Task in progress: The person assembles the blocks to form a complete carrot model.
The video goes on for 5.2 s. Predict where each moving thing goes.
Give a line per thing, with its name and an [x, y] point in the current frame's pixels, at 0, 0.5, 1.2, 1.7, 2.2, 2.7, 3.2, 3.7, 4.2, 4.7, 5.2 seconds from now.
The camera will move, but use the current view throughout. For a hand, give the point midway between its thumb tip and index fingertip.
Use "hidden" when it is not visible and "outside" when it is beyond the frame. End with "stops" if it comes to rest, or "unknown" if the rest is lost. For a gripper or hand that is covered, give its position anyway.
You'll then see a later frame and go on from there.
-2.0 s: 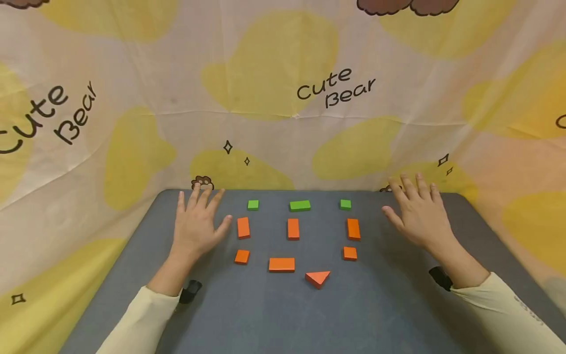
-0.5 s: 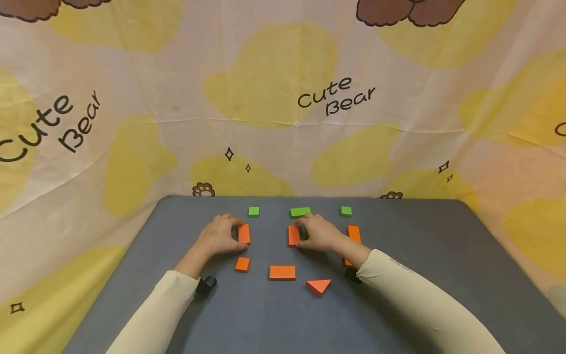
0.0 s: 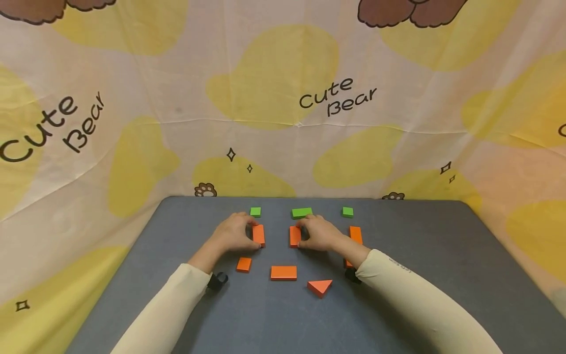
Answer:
orange rectangular block: [258, 235] [279, 235] [284, 236] stops
orange rectangular block: [356, 234] [356, 234] [356, 234] [356, 234] [356, 234] [355, 235] [345, 233] [310, 236] stops
left hand: [256, 236] [276, 237] [282, 238] [282, 238] [282, 238] [282, 237] [282, 237] stops
right hand: [293, 237] [294, 237] [293, 237] [301, 232] [335, 229] [352, 237] [341, 235] [305, 237] [300, 238] [301, 227] [299, 214]

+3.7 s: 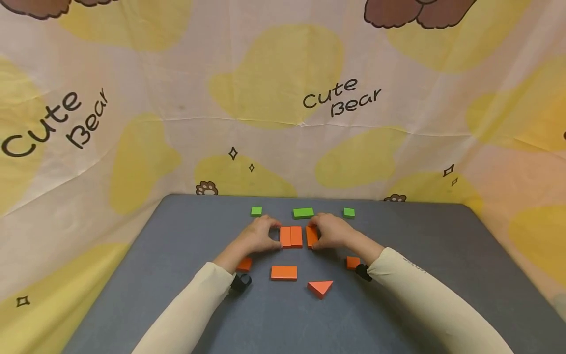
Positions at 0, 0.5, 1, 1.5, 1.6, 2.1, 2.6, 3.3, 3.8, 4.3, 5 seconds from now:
green rectangular block: [303, 212] [303, 212] [303, 212] [302, 212] [302, 213] [297, 218] stops
right hand: [307, 238] [302, 238] [303, 227] [301, 214] [301, 213] [297, 219] [295, 221] [295, 223] [311, 217] [339, 209] [344, 214]

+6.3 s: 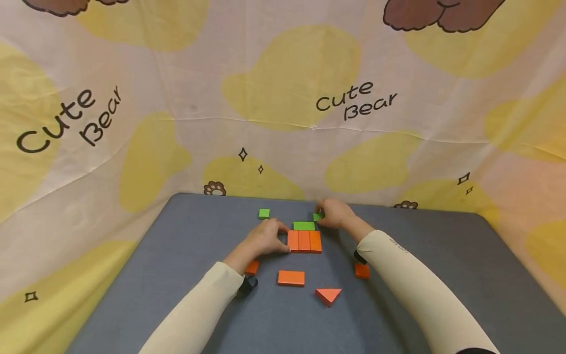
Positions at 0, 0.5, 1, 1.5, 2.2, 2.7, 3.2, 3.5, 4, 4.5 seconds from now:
small green square block: [264, 213] [264, 213] [264, 213] [264, 213] [265, 213] [284, 215] [289, 217] stops
left hand: [287, 242] [287, 242] [287, 239] [270, 212] [264, 213] [282, 217] [287, 219] [287, 217] [267, 236] [255, 265]
right hand: [314, 218] [315, 218] [315, 234] [314, 243] [314, 243] [314, 242] [315, 242] [315, 243] [341, 257] [360, 268]

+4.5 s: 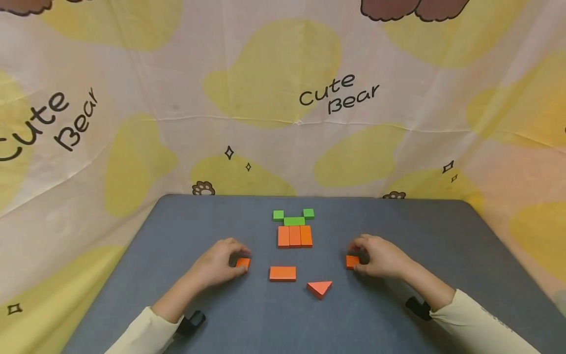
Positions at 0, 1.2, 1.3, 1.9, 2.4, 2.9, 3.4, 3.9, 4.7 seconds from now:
small orange square block: [243, 264] [264, 254] [270, 252] [285, 253] stops
small orange square block: [352, 262] [324, 252] [317, 251] [302, 253] stops
orange rectangular block: [283, 273] [283, 273] [283, 273] [283, 273] [283, 273] [283, 273] [283, 273] [283, 274] [293, 267]
left hand: [245, 263] [264, 257] [270, 255] [285, 254] [286, 255] [287, 255] [285, 255] [269, 276] [278, 269]
right hand: [349, 261] [321, 254] [315, 253] [300, 254] [300, 254] [299, 252] [301, 251] [308, 241] [306, 240]

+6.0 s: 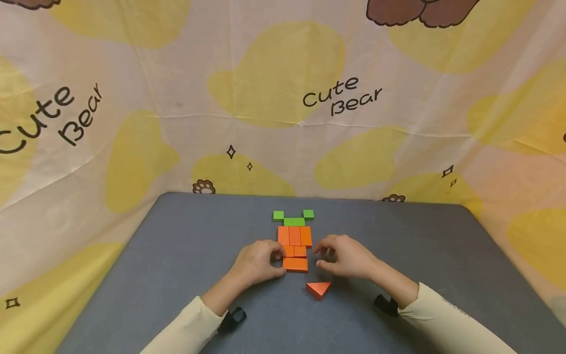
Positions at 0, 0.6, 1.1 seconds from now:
right hand: [312, 261] [316, 290] [314, 289]

